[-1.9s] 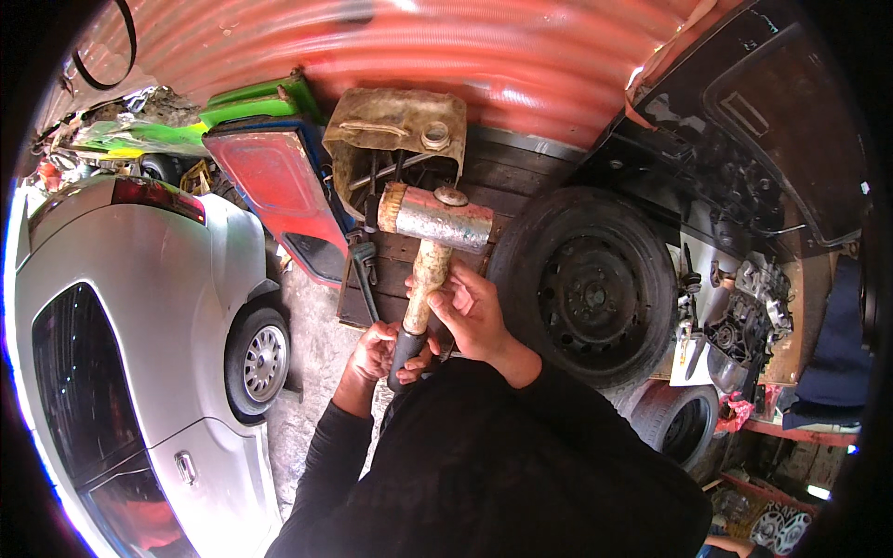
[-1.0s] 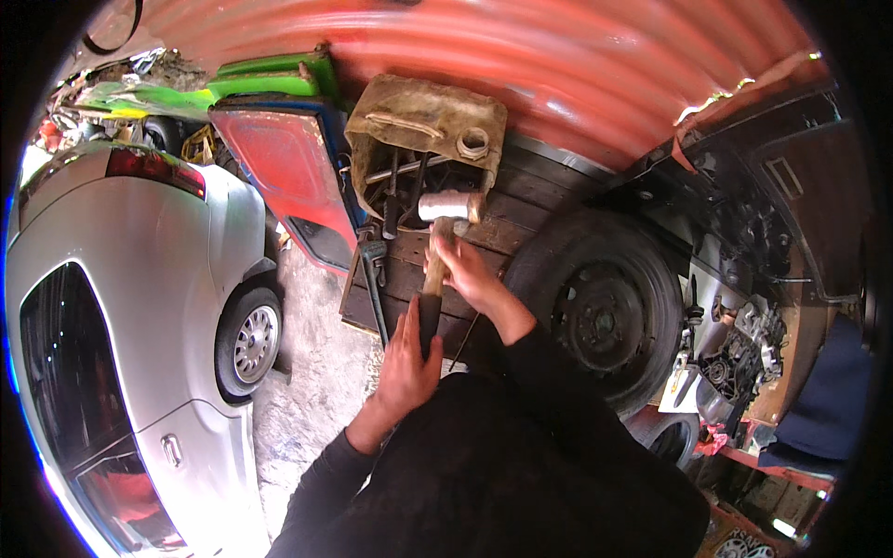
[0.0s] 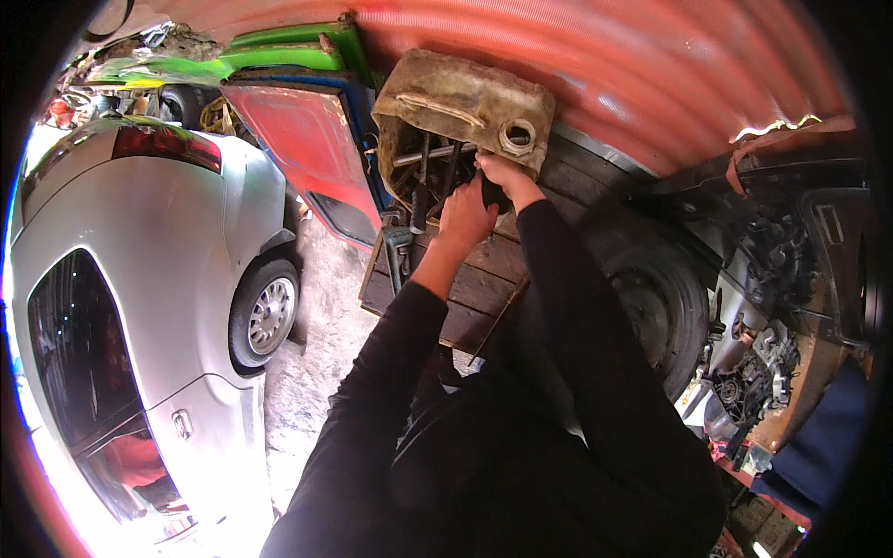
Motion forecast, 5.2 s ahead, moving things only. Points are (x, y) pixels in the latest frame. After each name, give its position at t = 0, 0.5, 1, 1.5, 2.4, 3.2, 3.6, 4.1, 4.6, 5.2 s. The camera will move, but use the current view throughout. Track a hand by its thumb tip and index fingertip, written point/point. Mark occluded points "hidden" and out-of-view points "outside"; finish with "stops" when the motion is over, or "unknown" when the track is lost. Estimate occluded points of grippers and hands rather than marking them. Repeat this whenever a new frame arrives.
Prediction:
pipe wrench: (395, 258) (395, 258) (394, 269) (427, 342) (532, 388) (458, 322) (424, 229) (397, 199) (414, 205) (415, 171)
left hand: (493, 205)/(478, 176) (417, 316)/(391, 301) (415, 324)/(396, 303) (424, 392)/(413, 372) (451, 399)/(467, 391) (431, 359)/(447, 363) (426, 269)/(409, 254) (413, 178)/(397, 182) (432, 168)/(414, 164) (498, 341)/(490, 333)
right hand: (471, 149)/(472, 149) (426, 286)/(427, 271) (387, 246)/(414, 226) (434, 325)/(446, 303) (572, 356)/(565, 276) (491, 281)/(498, 244) (446, 177)/(449, 168) (416, 123)/(419, 114) (422, 128)/(425, 120) (494, 300)/(505, 285)

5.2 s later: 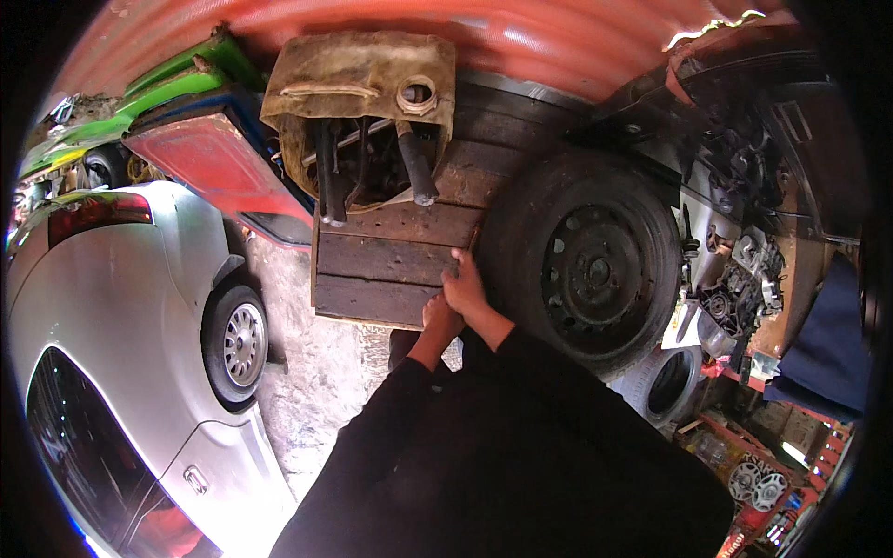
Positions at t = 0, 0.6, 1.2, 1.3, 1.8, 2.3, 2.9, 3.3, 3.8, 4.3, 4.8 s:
screwdriver with amber handle: (465, 259) (423, 260) (459, 325) (457, 341) (438, 393) (402, 256) (357, 144) (369, 155) (387, 172) stops
left hand: (462, 309)/(452, 303) (442, 312)/(431, 301) (441, 369)/(444, 354) (438, 368)/(442, 353) (361, 285)/(358, 263) (385, 220)/(385, 198) (354, 145)/(360, 147) (349, 258)/(352, 242) (478, 316)/(482, 307) (578, 333)/(579, 324) (633, 338)/(636, 327)
right hand: (445, 270)/(453, 251) (419, 269)/(431, 262) (460, 347)/(435, 318) (453, 357)/(428, 325) (439, 369)/(410, 353) (397, 257)/(397, 230) (344, 169)/(352, 163) (360, 208)/(358, 184) (551, 333)/(553, 322) (619, 334)/(617, 322) (658, 323)/(658, 316)

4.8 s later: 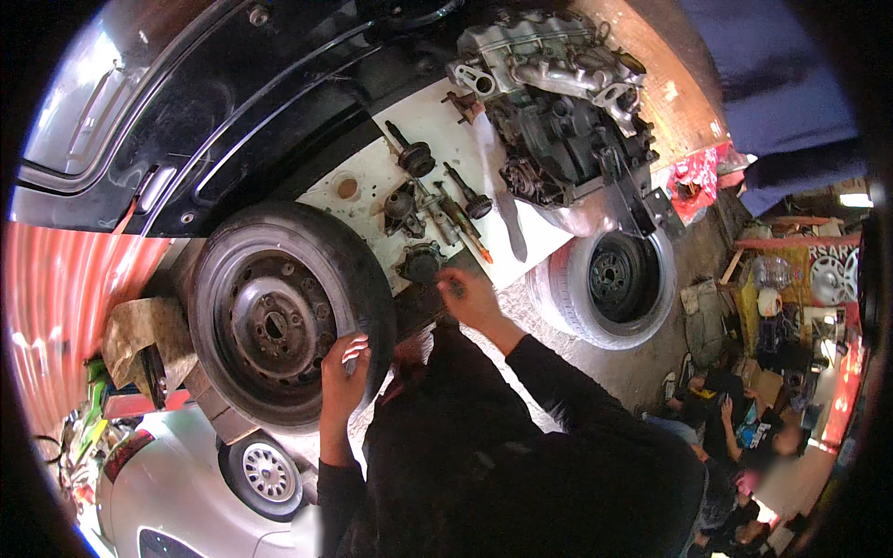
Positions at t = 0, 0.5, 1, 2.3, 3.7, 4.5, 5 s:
paintbrush with orange handle: (465, 227) (466, 225) (445, 279) (211, 355) (223, 342) (237, 376) (250, 390)
left hand: (367, 351)/(364, 337) (379, 334)/(371, 321) (413, 323)/(388, 287) (256, 401)/(238, 392) stops
right hand: (442, 285)/(440, 274) (483, 248)/(486, 240) (467, 278)/(462, 268) (227, 350)/(221, 348) (232, 337)/(228, 333) (241, 367)/(238, 361) (257, 383)/(254, 378)

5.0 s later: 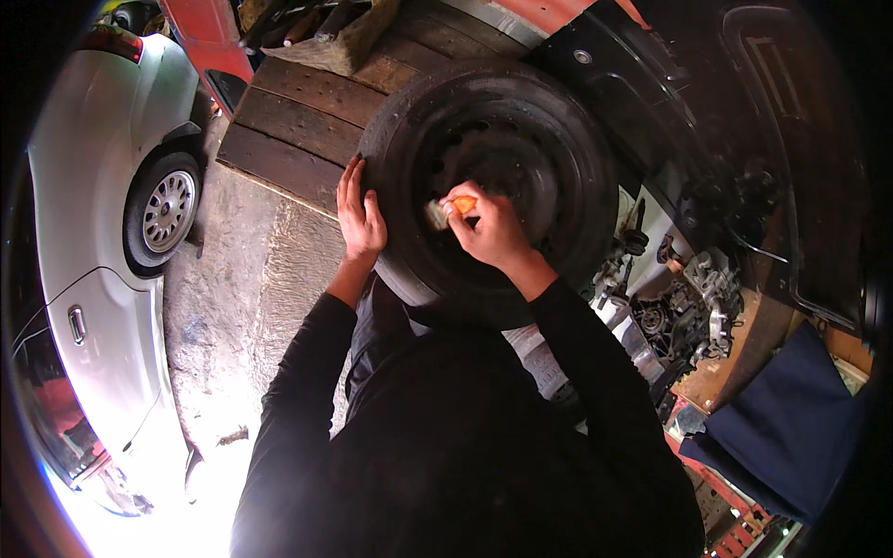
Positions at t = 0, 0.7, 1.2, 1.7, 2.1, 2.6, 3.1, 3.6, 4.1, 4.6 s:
paintbrush with orange handle: (452, 208) (481, 126) (527, 121) (509, 184) (505, 182) (508, 186) (509, 199) (525, 208) (500, 210) (551, 218)
right hand: (447, 206)/(454, 200) (478, 131)/(480, 126) (522, 125)/(525, 118) (509, 190)/(512, 183) (509, 181)/(510, 176) (515, 179)/(519, 173) (512, 200)/(515, 195) (520, 204)/(522, 199) (514, 206)/(515, 200) (556, 216)/(562, 212)

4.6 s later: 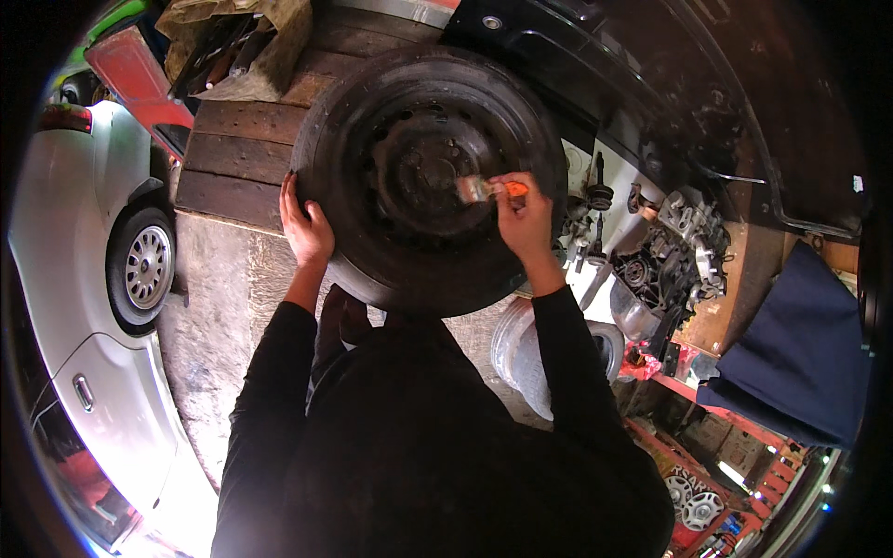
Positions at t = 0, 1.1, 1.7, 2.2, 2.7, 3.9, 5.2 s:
paintbrush with orange handle: (491, 188) (439, 152) (448, 165) (451, 164) (437, 191) (476, 147) (435, 150)
left hand: (308, 202)/(291, 173) (333, 192)/(321, 153) stops
right hand: (497, 184)/(501, 179) (432, 167)/(431, 155) (447, 164)/(450, 158) (450, 168)/(452, 160) (448, 186)/(449, 179) (476, 155)/(477, 147) (433, 153)/(429, 147)

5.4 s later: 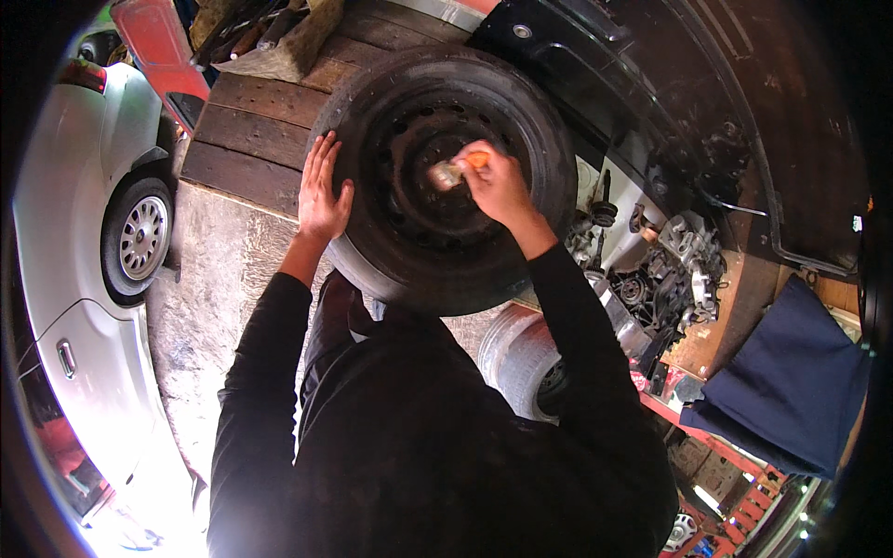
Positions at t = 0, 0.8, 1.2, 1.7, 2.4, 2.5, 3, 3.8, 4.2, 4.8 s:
paintbrush with orange handle: (459, 167) (458, 167) (490, 157) (466, 142) (457, 153) (445, 153) (445, 155) (450, 206) (472, 203) (486, 178)
right hand: (459, 163)/(461, 160) (455, 172)/(457, 166) (495, 152)/(499, 149) (464, 135)/(468, 134) (455, 146)/(461, 143) (448, 148)/(454, 144) (441, 162)/(438, 153) (452, 213)/(447, 200) (475, 203)/(473, 196) (490, 185)/(485, 173)

